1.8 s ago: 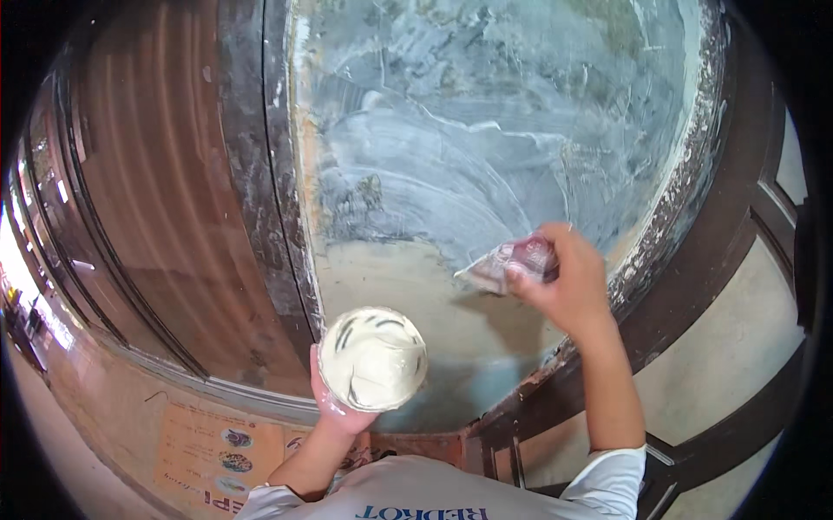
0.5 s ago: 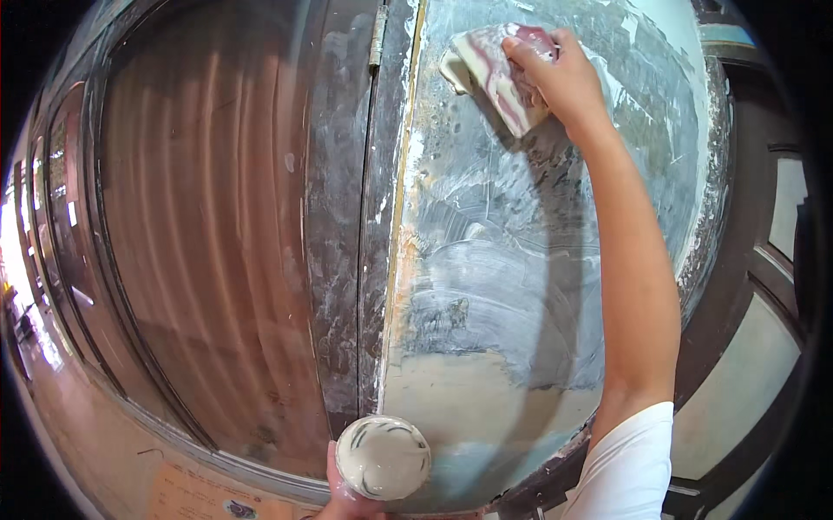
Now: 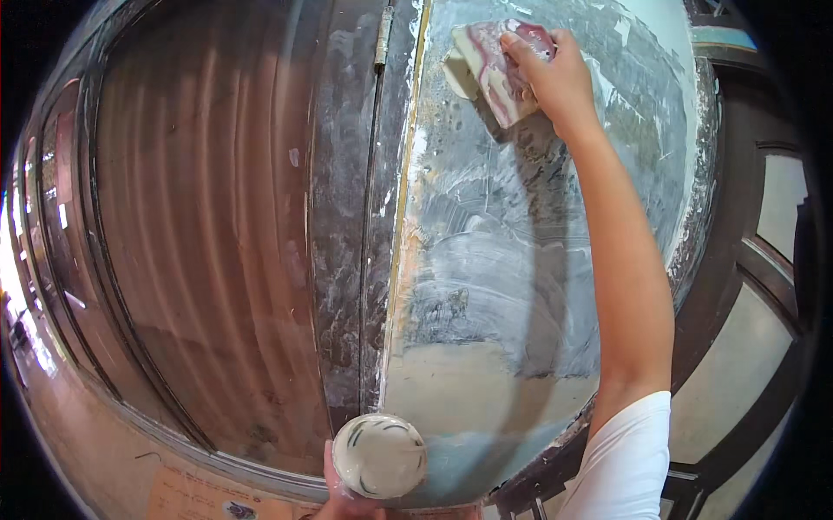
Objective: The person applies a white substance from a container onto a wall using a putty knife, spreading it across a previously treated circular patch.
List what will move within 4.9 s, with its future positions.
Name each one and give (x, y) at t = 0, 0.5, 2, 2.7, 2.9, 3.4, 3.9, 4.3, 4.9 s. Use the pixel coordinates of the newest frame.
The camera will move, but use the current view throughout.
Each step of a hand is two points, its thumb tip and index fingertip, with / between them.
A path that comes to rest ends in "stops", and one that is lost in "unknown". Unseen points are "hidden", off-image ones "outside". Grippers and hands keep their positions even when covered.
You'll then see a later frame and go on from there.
round tub of white putty: (379, 456) (361, 458) (360, 464) (362, 467) (367, 469) (365, 470) (371, 469) stops
red plastic putty scraper: (505, 68) (497, 80) (495, 99) (494, 102) (529, 71) (485, 85) (508, 77) (490, 76) (494, 69)
left hand: (328, 442)/(375, 426) (309, 449)/(358, 431) (308, 454)/(360, 435) (309, 457)/(360, 438) (313, 458)/(364, 438) (312, 460)/(364, 440) (319, 458)/(368, 441) stops
right hand: (504, 43)/(536, 45) (497, 52)/(530, 49) (498, 69)/(529, 62) (498, 76)/(530, 66) (525, 43)/(558, 44) (497, 55)/(530, 47) (503, 60)/(529, 48) (487, 53)/(517, 41) (499, 42)/(527, 36)

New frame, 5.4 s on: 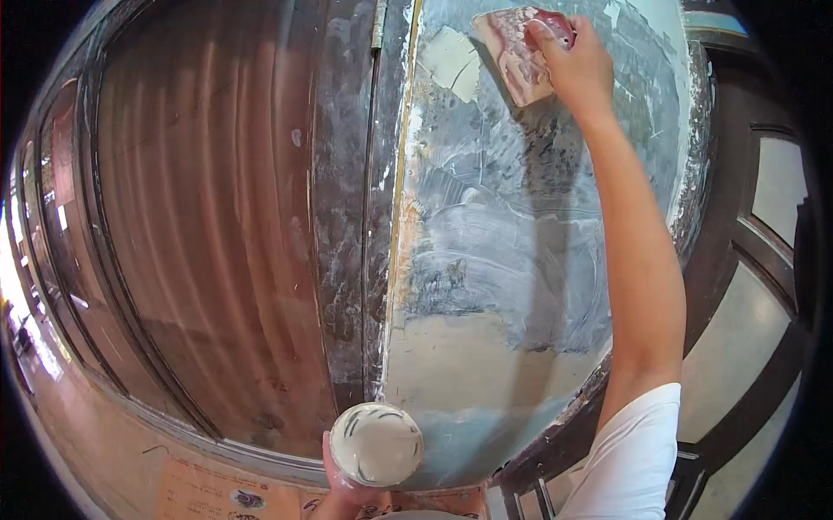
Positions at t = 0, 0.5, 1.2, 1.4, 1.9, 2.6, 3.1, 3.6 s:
red plastic putty scraper: (523, 52) (510, 68) (515, 78) (538, 68) (546, 89) (533, 83) (504, 108) (550, 75)
right hand: (525, 27)/(552, 27) (517, 35)/(545, 35) (530, 47)/(554, 47) (547, 46)/(564, 52) (555, 60)/(575, 61) (543, 59)/(567, 56) (522, 75)/(544, 70) (551, 51)/(577, 54)

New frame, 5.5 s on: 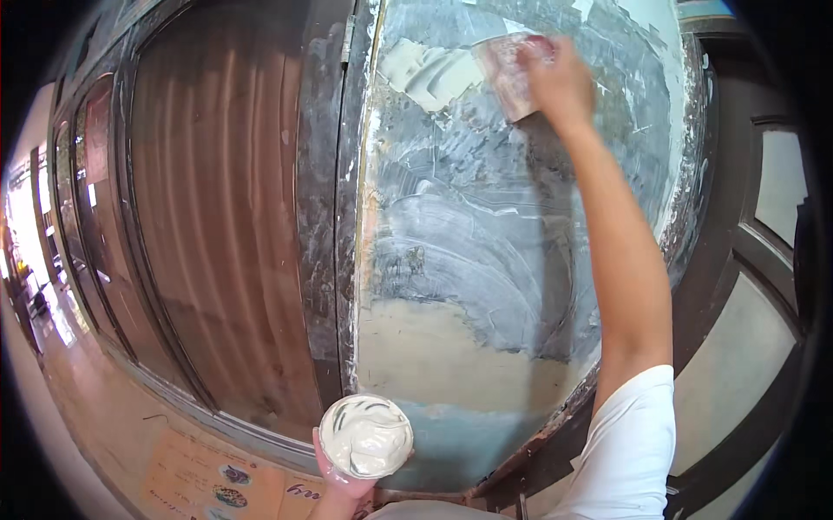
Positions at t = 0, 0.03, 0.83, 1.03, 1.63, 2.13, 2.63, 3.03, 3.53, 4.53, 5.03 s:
round tub of white putty: (366, 437) (367, 437) (354, 432) (351, 432) (340, 429) (338, 425) (334, 419) (340, 419) (341, 423) stops
red plastic putty scraper: (517, 73) (534, 68) (471, 83) (477, 70) (442, 51) (462, 45) (474, 74) (521, 91) (519, 79) (538, 121) (538, 111)
left hand: (314, 429)/(363, 403) (313, 429)/(362, 404) (305, 419)/(353, 399) (301, 418)/(349, 398) (291, 417)/(339, 399) (289, 411)/(335, 394) (287, 406)/(335, 391) (294, 401)/(343, 390) stops
right hand: (501, 64)/(524, 58) (519, 55)/(542, 52) (473, 61)/(495, 49) (475, 54)/(497, 39) (452, 22)/(479, 21) (466, 17)/(495, 14) (494, 34)/(523, 33) (520, 70)/(545, 73) (531, 54)/(554, 58) (548, 100)/(569, 104) (548, 88)/(566, 99)

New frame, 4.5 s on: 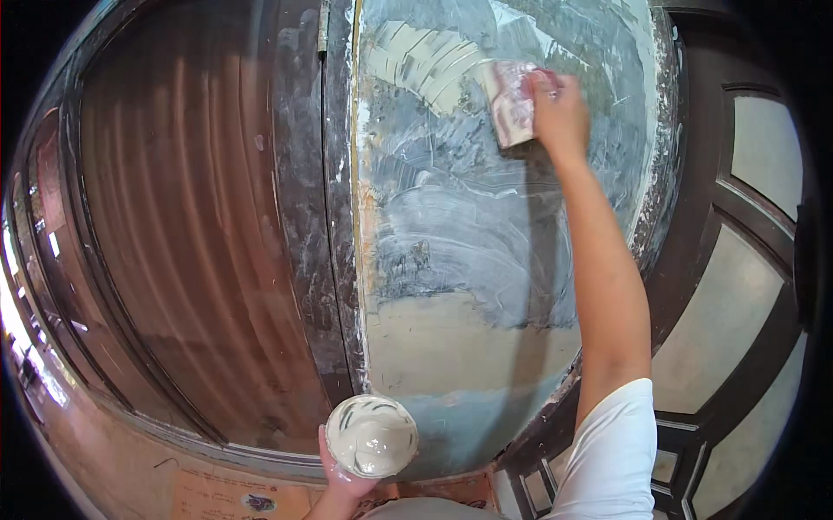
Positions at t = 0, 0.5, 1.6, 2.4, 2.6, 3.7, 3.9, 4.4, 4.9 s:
round tub of white putty: (371, 435) (373, 438) (361, 442) (369, 436) (386, 433) (382, 447) (380, 446) (387, 443) (386, 443)
red plastic putty scraper: (519, 99) (520, 89) (451, 50) (468, 115) (549, 95) (481, 108) (541, 76) (499, 159) (545, 89)
left hand: (321, 425)/(364, 403) (319, 428)/(365, 403) (308, 436)/(352, 412) (320, 428)/(364, 405) (336, 425)/(377, 405) (329, 440)/(373, 416) (329, 440)/(374, 417) (336, 434)/(380, 413) (334, 434)/(379, 413)
right hand: (529, 78)/(547, 80) (532, 67)/(545, 76) (455, 23)/(481, 19) (493, 78)/(509, 81) (555, 76)/(569, 82) (497, 80)/(517, 79) (552, 65)/(564, 61) (497, 194)/(485, 182) (549, 84)/(555, 75)

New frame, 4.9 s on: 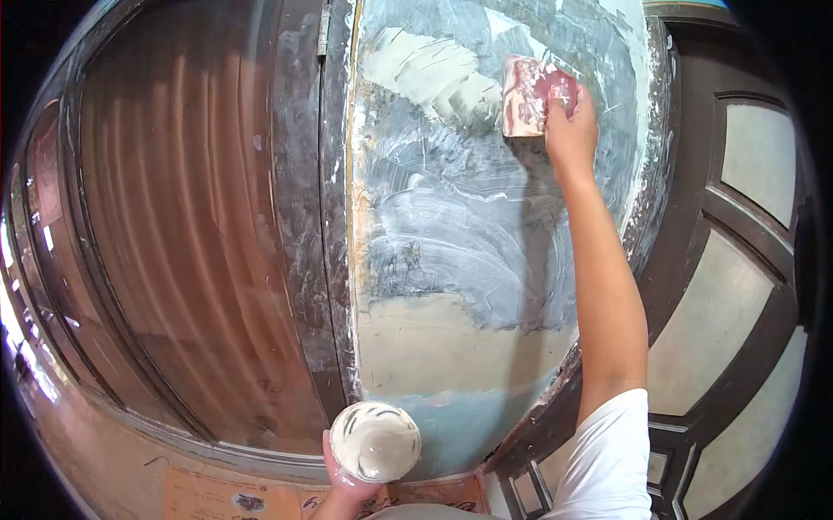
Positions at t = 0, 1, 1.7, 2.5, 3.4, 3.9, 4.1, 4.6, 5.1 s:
round tub of white putty: (375, 442) (358, 440) (360, 443) (450, 428) (450, 426) (459, 422) (460, 424) (458, 430) (454, 430)
red plastic putty scraper: (536, 96) (467, 49) (537, 93) (498, 407) (530, 387) (529, 383) (526, 377) (521, 393) (526, 396)
left hand: (323, 432)/(368, 412) (309, 432)/(351, 410) (313, 433)/(354, 412) (401, 420)/(442, 401) (401, 433)/(436, 397) (410, 424)/(444, 392) (411, 425)/(446, 394) (408, 434)/(443, 401) (402, 435)/(437, 402)
right hand: (540, 91)/(547, 82) (488, 42)/(497, 30) (553, 94)/(558, 87) (509, 387)/(498, 380) (544, 386)/(539, 376) (538, 401)/(534, 399) (534, 400)/(534, 399) (533, 419)/(532, 415) (542, 413)/(537, 416)

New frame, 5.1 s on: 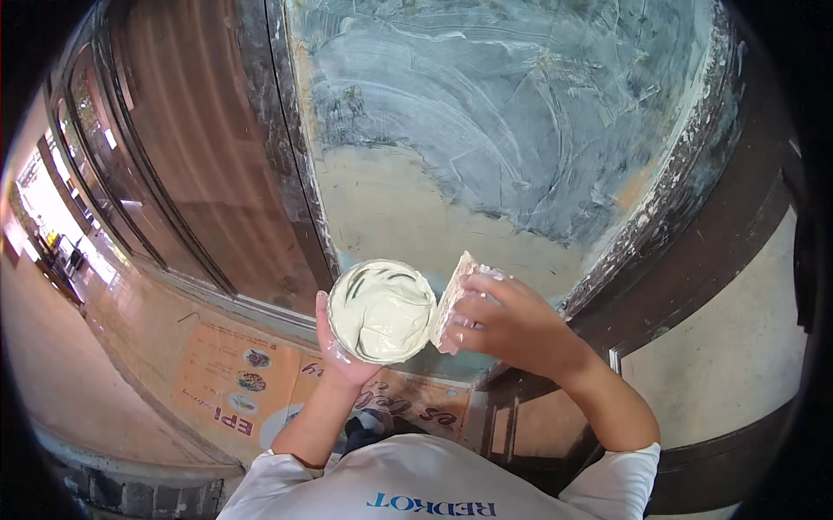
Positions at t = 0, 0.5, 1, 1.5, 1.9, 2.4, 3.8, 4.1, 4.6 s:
round tub of white putty: (381, 311) (370, 307) (391, 332) (389, 334) (387, 335) (382, 340) (349, 340) (338, 326) (318, 285)
red plastic putty scraper: (459, 300) (437, 324) (389, 327) (424, 319) (435, 320) (418, 327) (365, 342) (349, 325) (342, 274)
left hand: (320, 293)/(374, 272) (308, 294)/(363, 270) (327, 323)/(383, 296) unknown
right hand: (474, 334)/(461, 332) (445, 359)/(434, 357) (407, 353)/(382, 328) (434, 340)/(409, 334) (444, 335)/(422, 331) (425, 345)/(405, 336) (377, 342)/(370, 331) (359, 331)/(354, 319) (348, 280)/(346, 268)

